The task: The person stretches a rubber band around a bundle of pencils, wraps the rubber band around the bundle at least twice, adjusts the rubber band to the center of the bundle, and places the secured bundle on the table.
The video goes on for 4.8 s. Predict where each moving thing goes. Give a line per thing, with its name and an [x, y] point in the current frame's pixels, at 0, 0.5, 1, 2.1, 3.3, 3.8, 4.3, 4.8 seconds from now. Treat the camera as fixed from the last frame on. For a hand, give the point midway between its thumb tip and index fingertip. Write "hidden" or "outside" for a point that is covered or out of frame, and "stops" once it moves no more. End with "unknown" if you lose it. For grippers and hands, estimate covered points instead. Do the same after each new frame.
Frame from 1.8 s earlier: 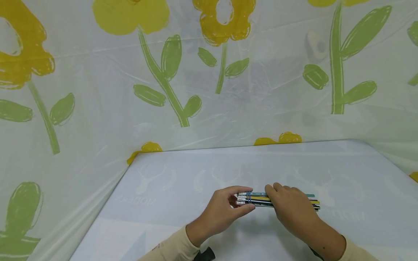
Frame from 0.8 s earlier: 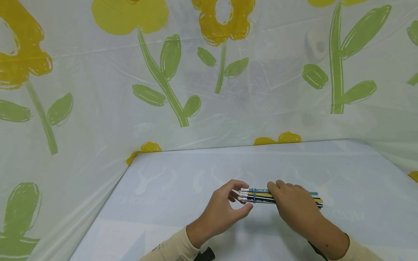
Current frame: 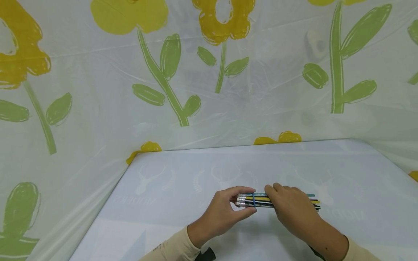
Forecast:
bundle of pencils: [278, 202] [275, 205] [277, 203] [275, 206] [276, 205] [276, 206] [276, 208] [274, 210]
blue rubber band: [253, 200] [254, 206] [256, 201] [255, 206] [257, 205] [257, 206] [257, 208] [258, 210]
left hand: [256, 202] [259, 207] [256, 202] [258, 208] [257, 207] [257, 208] [258, 210] [260, 213]
right hand: [271, 203] [269, 206] [271, 203] [269, 208] [270, 206] [270, 208] [270, 210] [267, 213]

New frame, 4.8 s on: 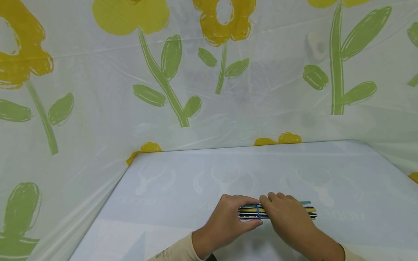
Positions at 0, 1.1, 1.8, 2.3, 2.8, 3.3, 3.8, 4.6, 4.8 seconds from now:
bundle of pencils: [274, 211] [277, 208] [274, 212] [274, 212] [273, 211] [272, 209] [267, 202] stops
left hand: [261, 215] [258, 210] [262, 215] [263, 214] [258, 210] [257, 209] stops
right hand: [267, 214] [272, 211] [269, 214] [268, 215] [269, 212] [269, 209] [275, 201] stops

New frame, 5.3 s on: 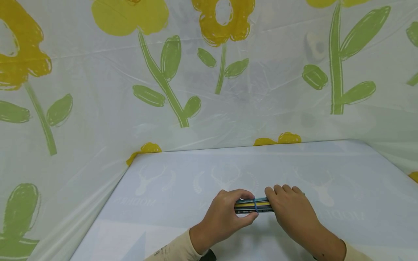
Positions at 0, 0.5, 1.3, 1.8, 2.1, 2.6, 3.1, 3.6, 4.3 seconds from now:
blue rubber band: [255, 205] [255, 206] [255, 207] [255, 210] [257, 207] [256, 209] [257, 212] [264, 203] [264, 210]
left hand: [255, 208] [256, 208] [257, 208] [260, 211] [258, 209] [256, 211] [261, 214] [257, 206] [253, 201]

